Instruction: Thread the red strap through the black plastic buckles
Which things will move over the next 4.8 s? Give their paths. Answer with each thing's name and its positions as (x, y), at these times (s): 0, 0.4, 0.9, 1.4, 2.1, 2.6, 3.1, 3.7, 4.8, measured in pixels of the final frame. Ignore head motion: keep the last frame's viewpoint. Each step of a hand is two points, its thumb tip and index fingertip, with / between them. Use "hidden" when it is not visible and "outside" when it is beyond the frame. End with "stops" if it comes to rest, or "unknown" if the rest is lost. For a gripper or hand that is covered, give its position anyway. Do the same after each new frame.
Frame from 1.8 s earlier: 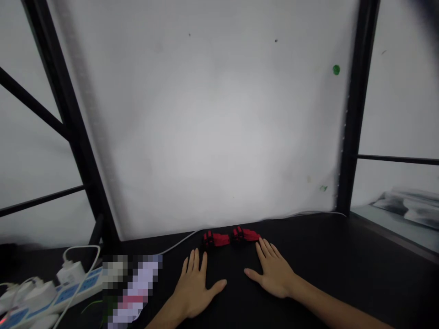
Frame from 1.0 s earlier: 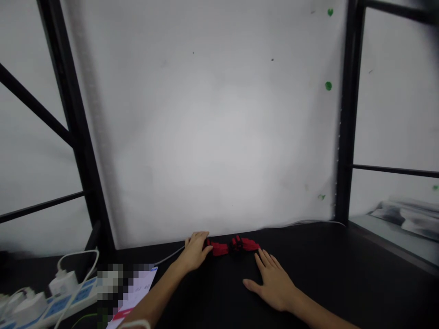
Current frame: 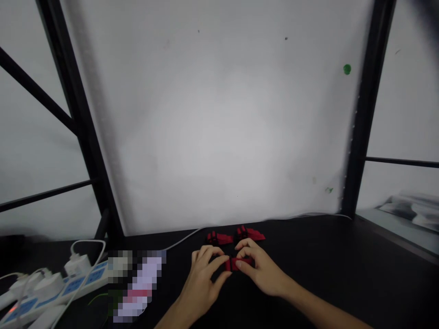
red strap: (237, 264) (237, 267) (220, 248) (246, 252) (230, 250) (238, 279) (221, 266) (239, 258) (239, 258)
red strap: (254, 233) (254, 233) (254, 233) (254, 233) (254, 233) (254, 233) (254, 233) (244, 227) (233, 264)
black plastic buckle: (231, 264) (229, 267) (232, 262) (230, 263) (260, 274) hidden hidden hidden hidden
black plastic buckle: (241, 233) (241, 233) (241, 233) (241, 233) (241, 233) (241, 233) (241, 233) (240, 230) (224, 265)
left hand: (228, 272)/(232, 260) (224, 276)/(232, 266) (223, 255)/(227, 265) (224, 267)/(229, 266) (212, 252)/(213, 250) (230, 276)/(240, 272) (229, 299)/(236, 293) (217, 272)/(220, 262) (223, 274)/(228, 260)
right hand: (237, 262)/(237, 266) (235, 275)/(232, 260) (230, 272)/(230, 259) (232, 264)/(235, 265) (262, 294)/(258, 273) (238, 255)/(236, 259) (230, 263)/(229, 266) (244, 234)/(242, 224) (238, 262)/(237, 265)

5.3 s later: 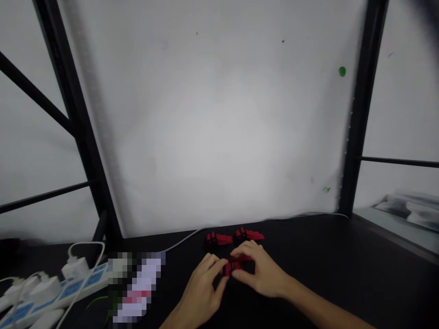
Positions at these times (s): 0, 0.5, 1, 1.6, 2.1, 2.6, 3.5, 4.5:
red strap: (237, 265) (223, 243) (250, 256) (236, 260) (240, 279) (217, 252) (239, 257) (239, 257)
red strap: (222, 238) (222, 238) (222, 238) (222, 238) (222, 238) (222, 238) (215, 241) (236, 263)
black plastic buckle: (231, 267) (235, 262) (230, 264) (262, 275) hidden hidden hidden hidden
black plastic buckle: hidden hidden hidden hidden hidden hidden (212, 242) (228, 266)
left hand: (225, 274)/(232, 267) (220, 257)/(227, 253) (221, 269)/(229, 266) (214, 257)/(216, 256) (229, 278)/(237, 270) (218, 292)/(228, 291) (209, 260)/(210, 243) (223, 274)/(231, 265)
right hand: (233, 274)/(230, 258) (230, 274)/(231, 261) (234, 272)/(233, 259) (266, 316)/(256, 280) (236, 267)/(235, 269) (227, 245)/(227, 248) (216, 253)/(214, 237) (234, 276)/(229, 257)

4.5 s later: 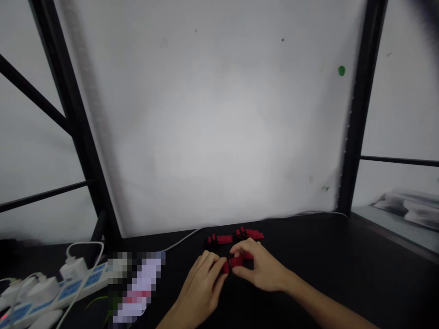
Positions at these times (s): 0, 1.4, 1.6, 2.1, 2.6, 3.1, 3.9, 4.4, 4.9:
red strap: (236, 262) (231, 249) (227, 256) (245, 278) (219, 258) (234, 257) hidden hidden hidden
red strap: (253, 233) (253, 233) (253, 233) (253, 233) (253, 233) (238, 232) (238, 267) (234, 269) (231, 256)
black plastic buckle: (228, 265) hidden (276, 274) hidden hidden hidden hidden hidden hidden
black plastic buckle: hidden hidden hidden hidden hidden (236, 235) (229, 272) (231, 269) (236, 256)
left hand: (223, 274)/(231, 264) (209, 258)/(214, 254) (210, 253)/(211, 247) (227, 272)/(225, 274) (225, 292)/(235, 296) (228, 295)/(234, 296) (226, 282)/(233, 266) (227, 279)/(233, 262) (224, 262)/(227, 256)
right hand: (234, 275)/(229, 257) (251, 242)/(249, 240) (274, 296)/(264, 272) (228, 260)/(227, 260) (226, 251)/(231, 256) (242, 238)/(238, 227) (234, 285)/(229, 256) (237, 268)/(232, 257) (230, 272)/(228, 257)

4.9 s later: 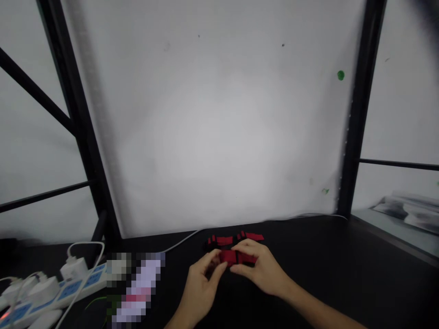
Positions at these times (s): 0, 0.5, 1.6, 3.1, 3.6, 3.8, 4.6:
red strap: (232, 257) (248, 257) (241, 282) hidden hidden hidden hidden
red strap: (224, 239) (224, 239) (224, 239) (232, 261) (230, 269) (230, 269) (217, 248)
black plastic buckle: (237, 258) (229, 263) hidden hidden hidden hidden hidden
left hand: (224, 264)/(227, 257) (224, 273)/(230, 267) (229, 274)/(233, 272) (219, 276)/(225, 259) (222, 280)/(222, 269) (223, 278)/(227, 263) (214, 255)/(221, 251)
right hand: (230, 273)/(228, 258) (233, 270)/(234, 270) (232, 261)/(229, 264) (223, 284)/(217, 253) (236, 267)/(232, 248) (233, 268)/(230, 253) (224, 276)/(222, 260)

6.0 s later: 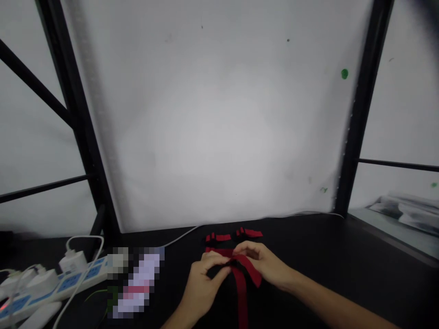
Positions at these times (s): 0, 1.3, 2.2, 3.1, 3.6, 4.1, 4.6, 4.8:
red strap: (241, 277) (244, 253) hidden hidden hidden hidden hidden hidden
red strap: (252, 233) (242, 228) (233, 266) (227, 239) (235, 249) (239, 265) (239, 233) (238, 226)
black plastic buckle: hidden (239, 230) (234, 265) (236, 255) (254, 262) (270, 270) hidden hidden
left hand: (229, 266)/(231, 263) (227, 273)/(234, 267) (231, 275)/(236, 258) (227, 262)/(228, 246) (219, 260)/(226, 260) (222, 256)/(226, 250) (223, 268)/(228, 270) (222, 273)/(230, 278)
right hand: (239, 261)/(235, 257) (244, 235)/(242, 228) (237, 265)/(237, 265) (234, 265)/(232, 250) (245, 246)/(246, 245) (270, 297)/(259, 269) (239, 218)/(238, 226) (230, 221)/(231, 222)

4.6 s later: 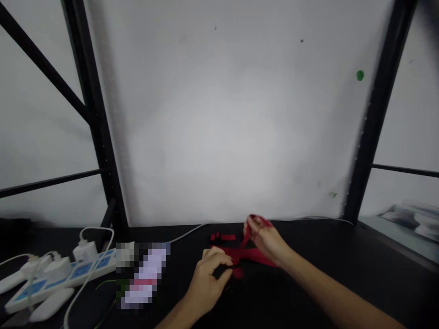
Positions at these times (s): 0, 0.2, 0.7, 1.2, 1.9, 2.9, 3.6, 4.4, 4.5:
red strap: (247, 233) (245, 226) (236, 253) hidden hidden hidden hidden hidden hidden
red strap: (228, 237) (228, 237) (217, 237) (229, 253) (246, 258) (256, 257) (246, 273) (228, 254) (231, 254)
black plastic buckle: hidden hidden (214, 239) (227, 254) (237, 260) (235, 257) hidden hidden hidden
left hand: (229, 267)/(234, 269) (227, 272)/(236, 278) (225, 283)/(234, 286) (221, 260)/(228, 246) (229, 266)/(236, 262) (228, 262)/(234, 261) (232, 258)/(235, 252) (223, 272)/(235, 273) (222, 276)/(233, 278)
right hand: (247, 218)/(245, 226) (236, 221)/(238, 222) (222, 244)/(221, 233) (232, 253)/(231, 251) (242, 267)/(239, 254) (241, 261)/(240, 250) (268, 285)/(259, 264) (230, 252)/(230, 250) (233, 246)/(233, 241)

